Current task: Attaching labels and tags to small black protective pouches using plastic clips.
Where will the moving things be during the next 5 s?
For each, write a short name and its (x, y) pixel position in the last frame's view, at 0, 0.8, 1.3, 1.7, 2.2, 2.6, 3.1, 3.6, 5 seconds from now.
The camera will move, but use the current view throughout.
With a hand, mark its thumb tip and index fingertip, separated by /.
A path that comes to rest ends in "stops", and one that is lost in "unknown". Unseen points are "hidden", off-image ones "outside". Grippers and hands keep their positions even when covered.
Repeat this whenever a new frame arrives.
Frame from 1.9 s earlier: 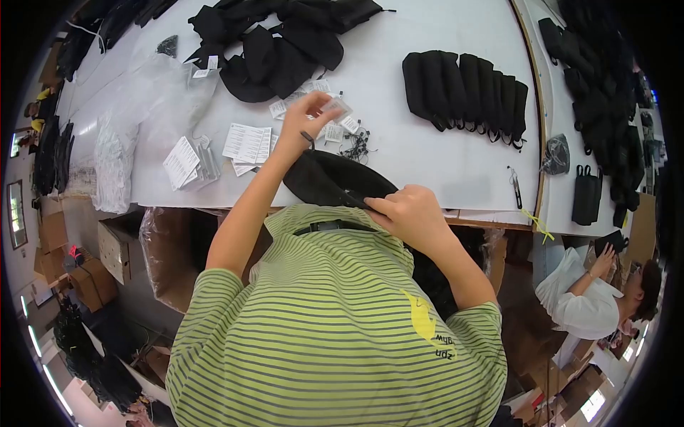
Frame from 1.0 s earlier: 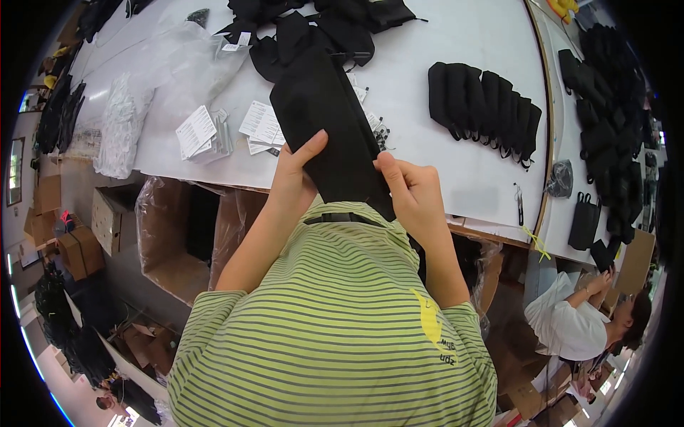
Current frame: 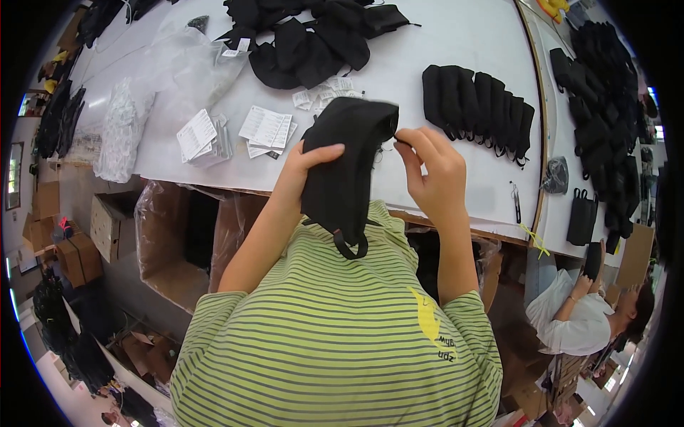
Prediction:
black zip pouch: (344, 169) (348, 177) (332, 145) (338, 127) (347, 142) (362, 146) (345, 173) (337, 186) (335, 191)
left hand: (340, 148)/(346, 137) (350, 165)/(357, 153) (327, 126)/(339, 127) (311, 121)/(325, 114) (307, 140)/(307, 126) (268, 114)/(276, 101) (363, 177)/(363, 154) (346, 131)/(340, 138) (343, 182)/(344, 171)
right hand: (401, 146)/(405, 139) (412, 133)/(418, 134) (348, 209)/(352, 202) (349, 177)/(364, 140) (389, 155)/(392, 138) (401, 178)/(396, 163) (372, 217)/(362, 210) (368, 227)/(355, 218) (368, 225)/(355, 215)

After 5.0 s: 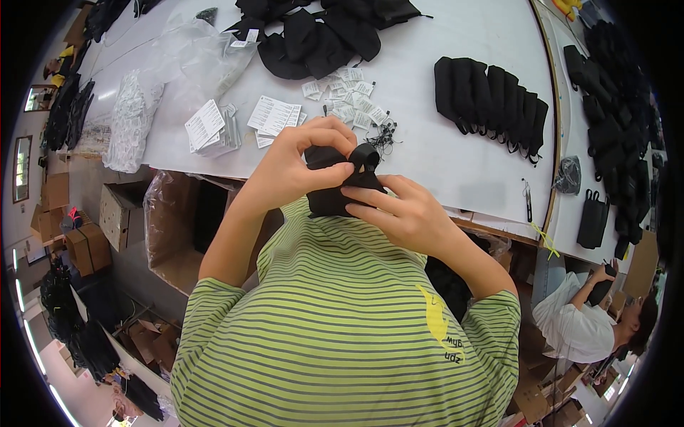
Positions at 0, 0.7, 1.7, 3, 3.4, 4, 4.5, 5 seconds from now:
black zip pouch: (340, 181) (341, 181) (343, 179) (343, 177) (466, 98) (542, 137) (549, 137) (549, 137)
left hand: (347, 173)/(349, 162) (349, 173)/(353, 162) (353, 152)/(355, 153) (345, 131)/(354, 144) (278, 132)/(283, 131) (314, 177)/(309, 166) (271, 132)/(258, 119) (261, 120)/(243, 113)
right hand: (374, 218)/(360, 207) (378, 214)/(362, 203) (382, 213)/(363, 203) (381, 213)/(364, 202) (490, 138)/(490, 129) (540, 148)/(541, 157) (396, 149)/(400, 147) (405, 132)/(408, 131)

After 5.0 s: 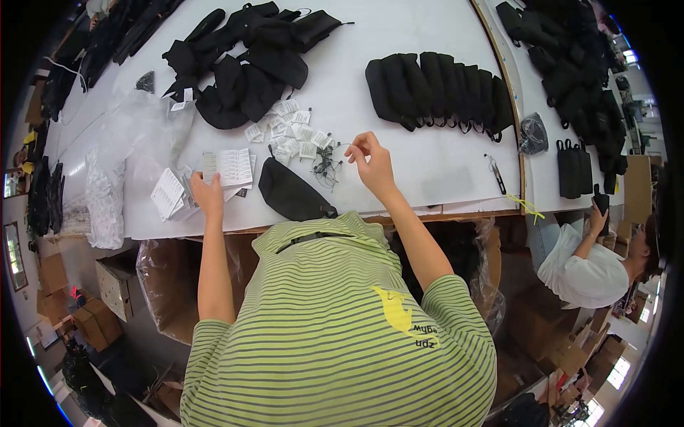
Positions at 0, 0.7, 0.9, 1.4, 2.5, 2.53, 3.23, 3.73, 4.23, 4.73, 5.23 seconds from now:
black and white hang tag: (213, 167) (213, 160) (229, 159) (279, 175) (312, 234) (311, 236) (328, 233) (363, 192) (337, 199) (326, 203) (313, 208)
black string with plastic clip: (342, 159) (372, 138) (363, 152) (310, 185) (311, 196) (309, 201) (327, 190) (374, 175) (342, 192) hidden hidden
left hand: (218, 173)/(200, 171) (205, 161)/(197, 162) (245, 162)/(226, 151) (269, 186)/(262, 168) (303, 212)/(305, 207) (304, 212)/(308, 210) (322, 189)/(322, 187) (328, 208)/(328, 200) (321, 211)/(320, 200) (293, 221)/(291, 214) (267, 211)/(269, 208)
right hand: (349, 150)/(352, 147) (385, 120)/(381, 122) (383, 121)/(379, 123) (309, 182)/(315, 189) (315, 200)/(317, 198) (315, 202)/(318, 199) (334, 194)/(334, 204) (376, 183)/(374, 185) (346, 196)/(347, 195) (307, 223)/(307, 218) (327, 207)/(329, 197)

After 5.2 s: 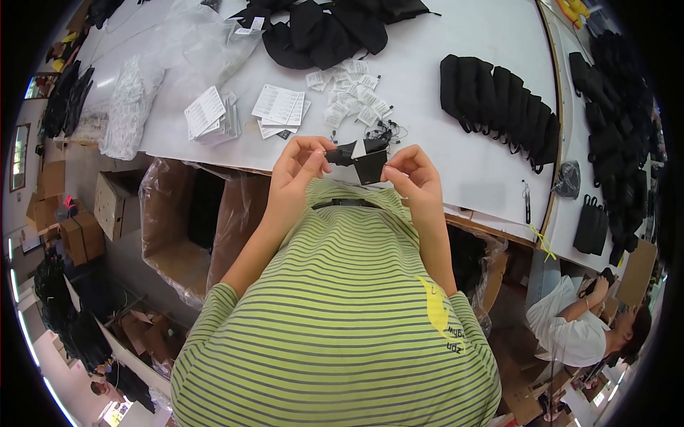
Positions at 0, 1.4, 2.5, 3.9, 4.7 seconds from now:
black zip pouch: (347, 155) (352, 193) (317, 220) (320, 186) (387, 182)
black and white hang tag: (370, 167) (375, 168) (407, 185) (416, 210) (500, 141)
black string with plastic clip: hidden hidden (438, 208) hidden (459, 152)
left hand: (323, 153)/(325, 151) (365, 173)/(364, 157) (294, 213)/(299, 195) (298, 189)/(294, 182) (367, 192)/(362, 180)
right hand: (385, 170)/(390, 161) (374, 182)/(378, 187) (480, 184)/(461, 197) (413, 198)/(402, 165) (509, 152)/(487, 142)

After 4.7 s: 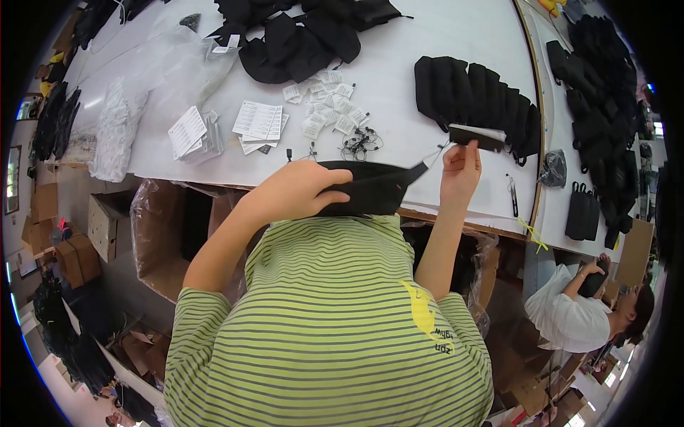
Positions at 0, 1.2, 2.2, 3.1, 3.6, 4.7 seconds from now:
black zip pouch: (361, 189) (352, 180) (329, 123) (348, 140) (320, 120) (351, 121)
left hand: (344, 200)/(339, 189) (340, 123)/(331, 125) (333, 140)/(335, 123) (350, 135)/(350, 129) (317, 106)/(321, 101) (319, 125)/(309, 107)
right hand: (486, 147)/(464, 139) (374, 204)/(394, 197) (352, 162)/(364, 156) (383, 130)/(389, 129) (357, 167)/(364, 158) (385, 142)/(391, 133)

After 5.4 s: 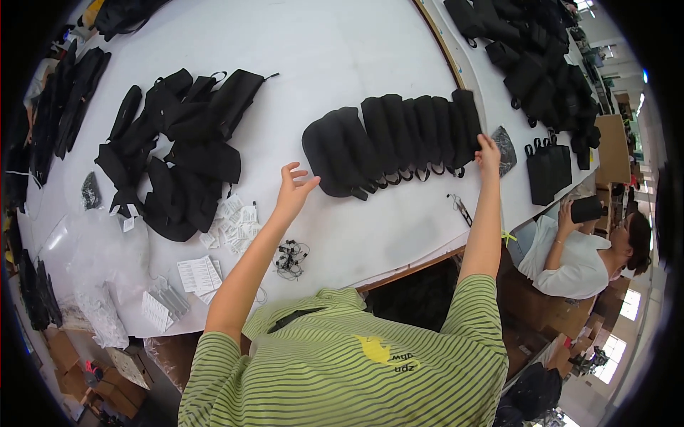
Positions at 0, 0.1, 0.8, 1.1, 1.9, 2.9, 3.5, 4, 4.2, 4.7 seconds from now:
black zip pouch: (467, 124) (470, 126) (436, 156) stops
black zip pouch: (321, 158) (320, 156) (299, 175) (272, 174) (273, 180) (266, 170) stops
black zip pouch: (339, 149) (339, 149) (339, 149) (318, 153) (299, 169) (283, 161) stops
black zip pouch: (358, 144) (358, 144) (358, 144) (358, 144) (358, 144) (296, 158) (298, 163) (299, 160) stops
black zip pouch: (377, 136) (377, 136) (377, 136) (377, 136) (377, 136) (377, 136) (340, 147) (318, 159) stops
black zip pouch: (397, 132) (397, 132) (397, 132) (397, 132) (397, 132) (397, 132) (397, 132) (397, 132) (351, 137) (337, 151)
left hand: (319, 179)/(300, 165) (324, 171)/(304, 160) (310, 191)/(295, 166) (287, 188)/(255, 162) (273, 171)/(256, 149) (299, 167)/(246, 154) (299, 167)/(247, 154) (311, 175)/(315, 151) (319, 180)/(326, 158) (330, 181)/(338, 155)
right hand: (482, 134)/(482, 135) (470, 135)/(470, 136) (391, 164)/(396, 144) (314, 180)/(318, 153) (300, 172)/(306, 154) (298, 179)/(306, 152) (348, 150)/(353, 126) (333, 167)/(327, 151) (348, 167)/(349, 142) (347, 170)/(345, 156)

